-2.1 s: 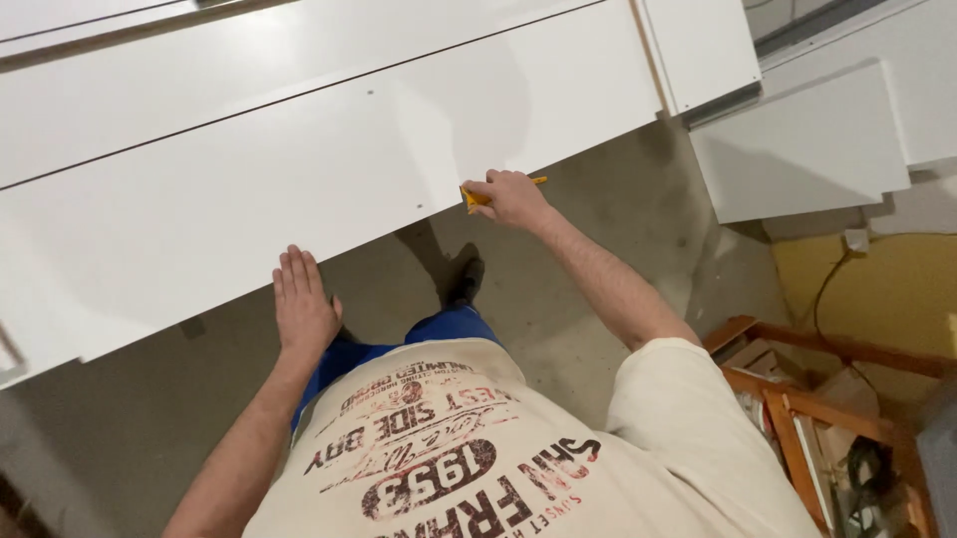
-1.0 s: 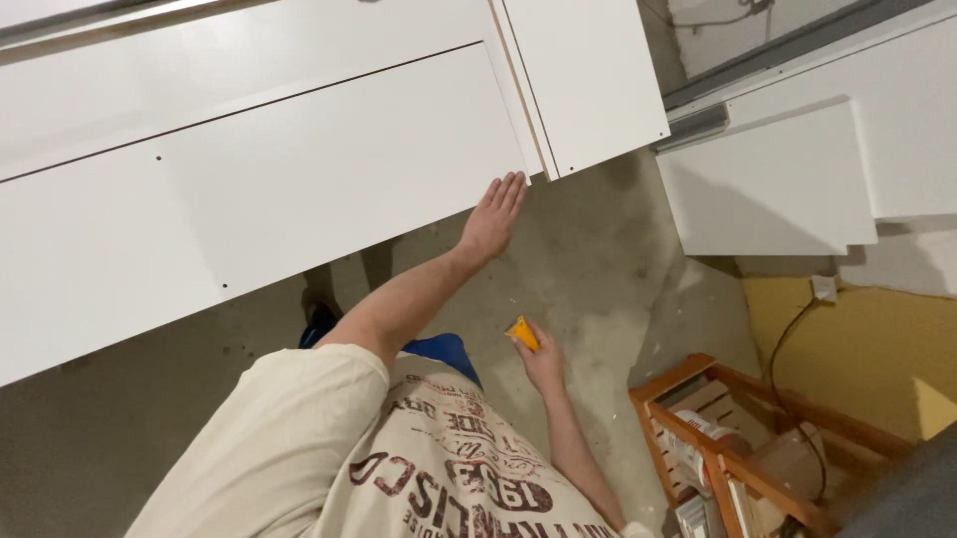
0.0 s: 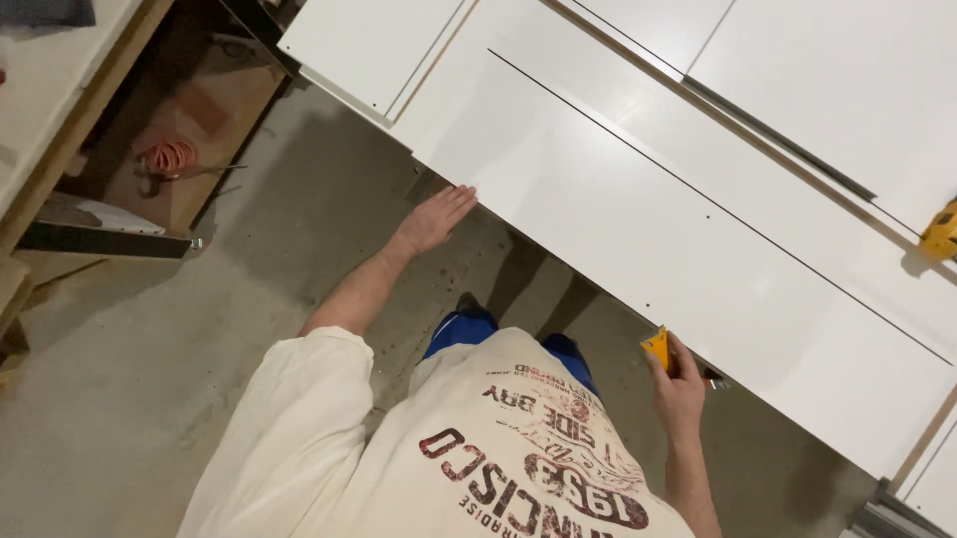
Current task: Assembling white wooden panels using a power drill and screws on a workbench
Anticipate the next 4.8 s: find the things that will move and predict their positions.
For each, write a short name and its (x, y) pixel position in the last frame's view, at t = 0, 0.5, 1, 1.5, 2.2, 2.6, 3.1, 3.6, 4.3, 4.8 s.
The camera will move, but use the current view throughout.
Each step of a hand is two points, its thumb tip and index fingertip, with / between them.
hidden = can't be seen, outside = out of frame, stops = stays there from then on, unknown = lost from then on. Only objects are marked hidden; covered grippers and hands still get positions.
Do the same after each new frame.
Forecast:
yellow scraper tool: (656, 350) (584, 245) (326, 129) outside hidden hidden hidden hidden hidden hidden
long white panel: (677, 260) (677, 260) (677, 260) (677, 260) (677, 260) (677, 260) (677, 260) (677, 260) (705, 271) (768, 333)
left hand: (447, 230)/(476, 200) (379, 187)/(382, 180) (346, 123)/(364, 152) outside (357, 112)/(382, 127) (462, 226)/(498, 192) (455, 211)/(455, 159) (556, 205)/(530, 191) (585, 274)/(628, 243) unknown
right hand: (650, 355)/(670, 335) (576, 258)/(590, 240) (348, 155)/(336, 123) (306, 165)/(314, 154) (330, 170)/(359, 127) (545, 283)/(577, 254) (716, 393)/(753, 378) (826, 458)/(875, 446) (889, 477)/(909, 452) outside

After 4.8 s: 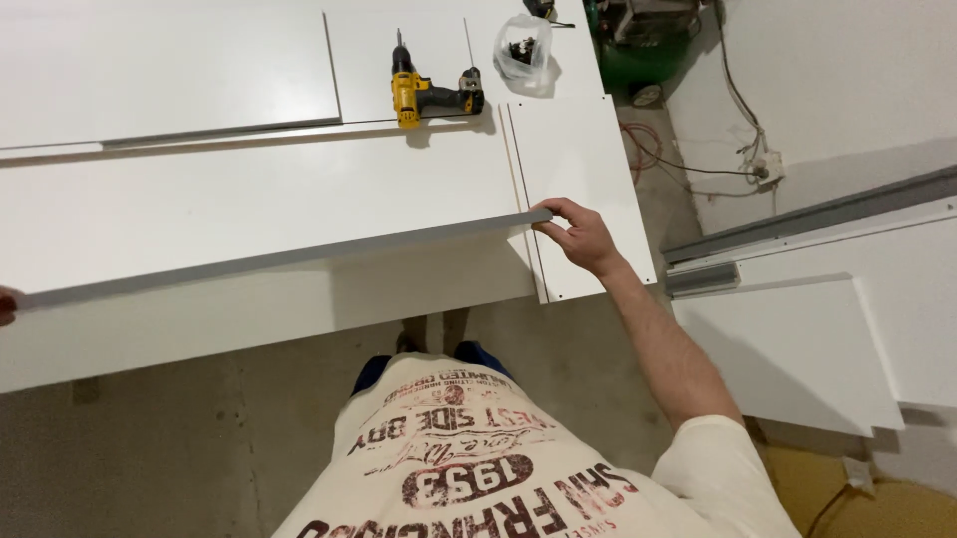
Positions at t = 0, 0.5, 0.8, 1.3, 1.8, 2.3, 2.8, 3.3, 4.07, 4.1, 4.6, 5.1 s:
long white panel: (262, 303) (279, 302) (221, 314) (301, 285) (293, 289) (262, 301) (270, 309) (282, 306) (267, 303) (267, 301) (263, 305) (234, 314)
short white panel: (579, 187) (579, 187) (579, 187) (574, 195) (588, 187) (567, 146) (536, 124) (538, 128) (516, 118) (516, 115) (538, 124) (540, 64)
yellow and black cordless drill: (419, 96) (419, 96) (419, 96) (419, 96) (419, 96) (419, 96) (419, 96) (419, 96) (419, 96) (419, 96) (419, 96) (397, 85)
right hand: (533, 225)/(533, 210) (526, 231)/(528, 213) (538, 221)/(535, 209) (638, 251)/(651, 249) (656, 238)/(653, 232) (611, 215)/(615, 183) (561, 196)/(570, 160) (590, 194)/(562, 186) (539, 272)/(536, 271) (540, 270)/(537, 269) (427, 32)/(420, 21) (411, 94)/(411, 84)

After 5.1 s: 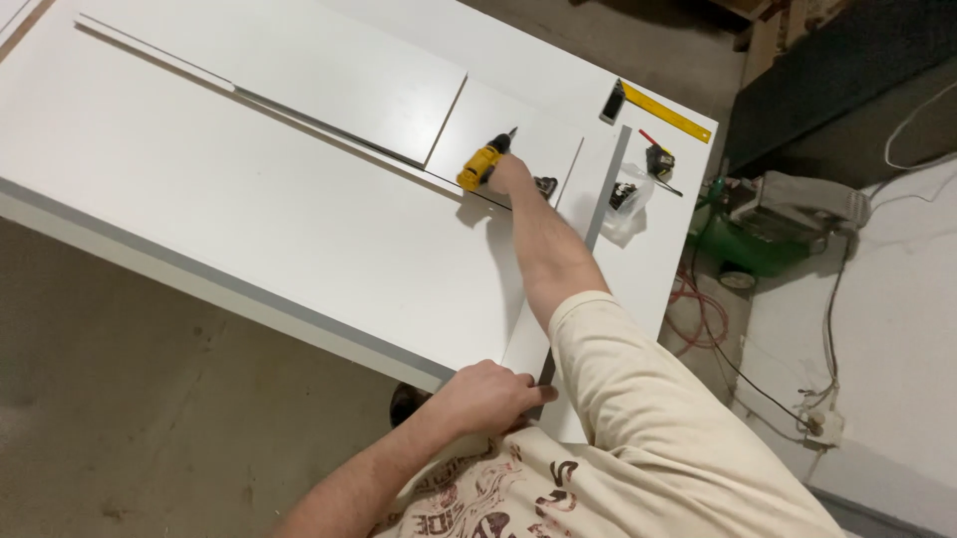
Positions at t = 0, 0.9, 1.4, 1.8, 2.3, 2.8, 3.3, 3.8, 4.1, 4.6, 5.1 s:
long white panel: (202, 287) (281, 324) (345, 325) (358, 327) (348, 315) (319, 336) (305, 393) (286, 385) (307, 385) (312, 386) (320, 384)
short white panel: (592, 232) (577, 275) (572, 262) (568, 260) (571, 265) (583, 278) (588, 329) (589, 321) (589, 319) (588, 325) (583, 327)
yellow and black cordless drill: (486, 164) (640, 356) (627, 350) (631, 353) (631, 353) (631, 353) (631, 353) (631, 353) (631, 353) (634, 369) (659, 487)
black screw: hidden hidden hidden hidden hidden (674, 323) (572, 461) (562, 453) stops
left hand: (525, 411)/(548, 394) (526, 413)/(550, 391) (521, 424)/(535, 396) (508, 430)/(525, 403) (513, 431)/(530, 404) (518, 427)/(538, 401) (525, 434)/(554, 410) (526, 433)/(553, 410) (528, 436)/(551, 412) (525, 440)/(551, 420) (525, 440)/(552, 420)
right hand: (493, 178)/(500, 169) (620, 343)/(621, 346) (624, 360)/(625, 337) (628, 204)/(615, 200) (607, 196)/(608, 192) (650, 317)/(659, 303) (554, 431)/(563, 423) (558, 411)/(546, 429) (587, 405)/(594, 411) (602, 376)/(604, 367) (627, 490)/(627, 511)

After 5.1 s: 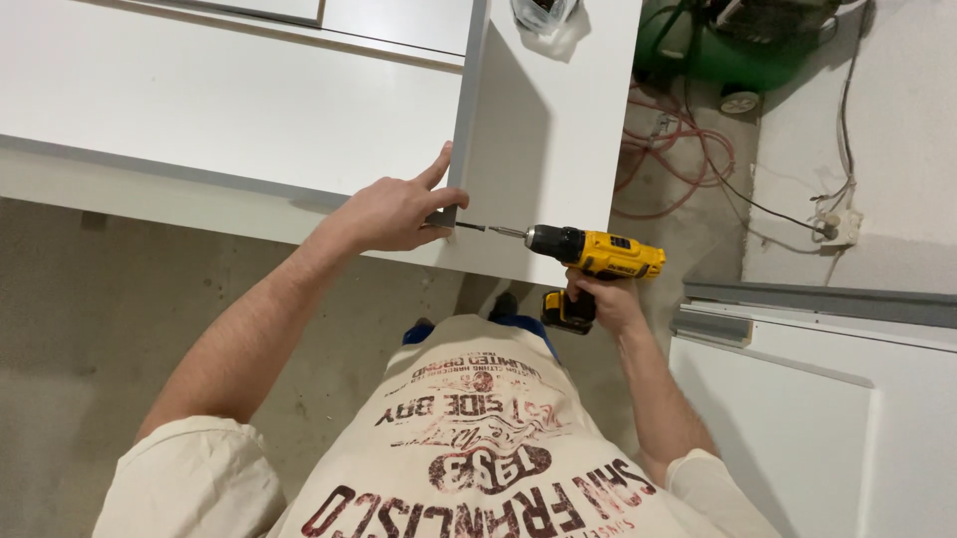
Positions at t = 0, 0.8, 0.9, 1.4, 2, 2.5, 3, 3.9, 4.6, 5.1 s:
long white panel: (179, 191) (165, 189) (165, 191) (161, 184) (163, 183) (163, 180) stops
short white panel: (470, 90) (469, 91) (468, 94) (474, 88) (472, 90) (474, 92) (481, 90) (484, 92) (485, 100) (479, 112)
yellow and black cordless drill: (601, 257) (593, 255) (590, 256) (589, 255) (586, 257) stops
left hand: (442, 232)/(466, 206) (445, 232)/(465, 208) (443, 231)/(466, 208) (448, 235)/(466, 211) (450, 233)/(469, 211) (451, 234)/(471, 210) (455, 236)/(474, 212) (451, 227)/(464, 227) (450, 242)/(473, 154) (456, 242)/(471, 210)
right hand: (574, 272)/(578, 293) (561, 271)/(567, 295) (558, 273)/(566, 296) (556, 273)/(568, 298) (554, 267)/(572, 299) (549, 273)/(565, 298) (538, 268)/(557, 294) (536, 270)/(562, 288) (538, 272)/(563, 294) (535, 275)/(558, 301)

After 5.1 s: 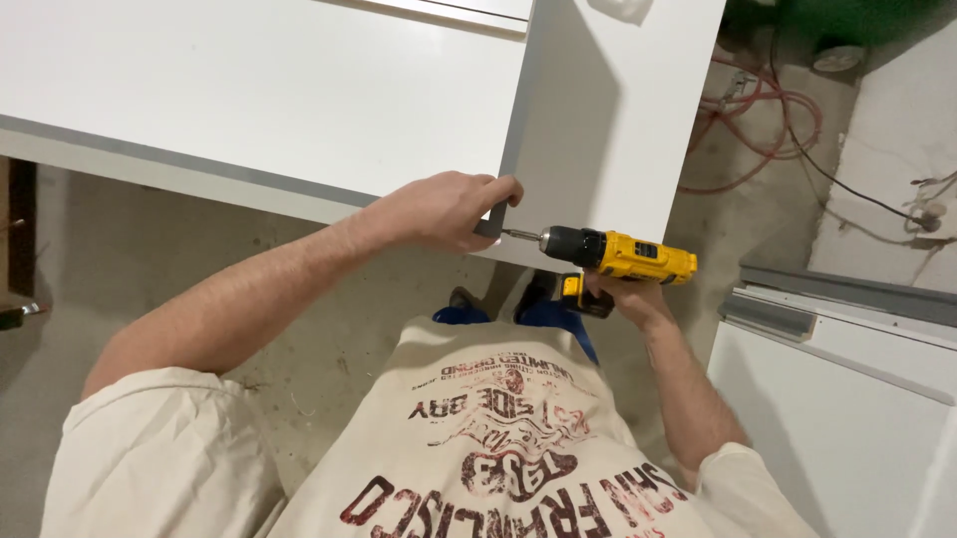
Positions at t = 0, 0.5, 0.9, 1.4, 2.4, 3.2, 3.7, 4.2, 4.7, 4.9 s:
short white panel: (522, 97) (523, 96) (524, 83) (523, 84) (529, 92) (523, 88) (526, 84) stops
left hand: (490, 240)/(507, 205) (492, 238)/(506, 207) (491, 239)/(507, 207) (489, 232)/(511, 199) (492, 239)/(519, 180) (489, 234)/(508, 201) (489, 235)/(508, 204) (489, 235)/(507, 203) (491, 232)/(510, 198) (487, 228)/(493, 220)
right hand: (573, 272)/(595, 300) (572, 277)/(588, 301) (573, 276)/(596, 295) (579, 276)/(602, 290) (585, 272)/(599, 290) (574, 271)/(598, 295) (575, 271)/(595, 298) (576, 270)/(600, 292) (572, 265)/(597, 281) (571, 265)/(603, 279)

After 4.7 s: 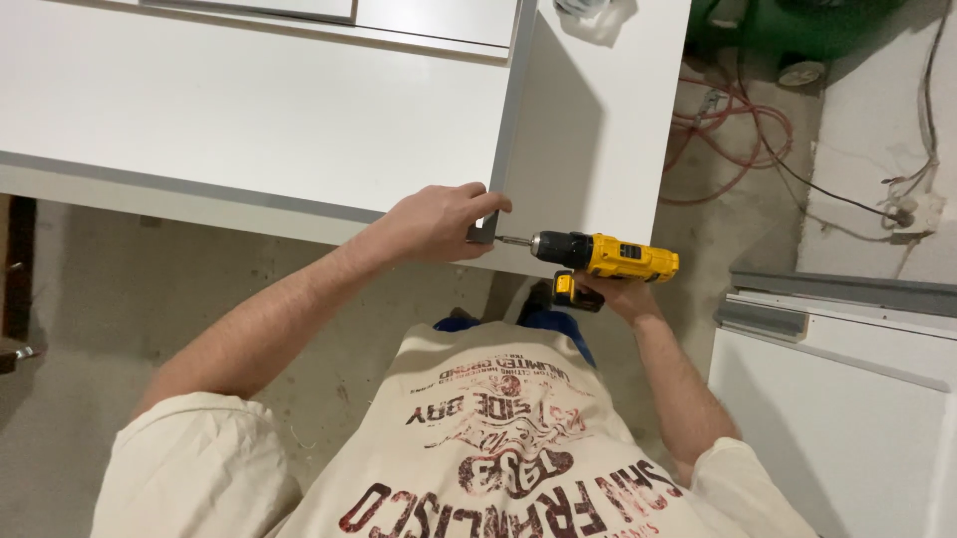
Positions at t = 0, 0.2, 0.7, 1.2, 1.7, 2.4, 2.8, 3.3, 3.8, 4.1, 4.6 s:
left hand: (486, 243)/(502, 211) (481, 239)/(487, 231) (482, 235)/(484, 230) (481, 254)/(505, 189) (474, 253)/(498, 214) stops

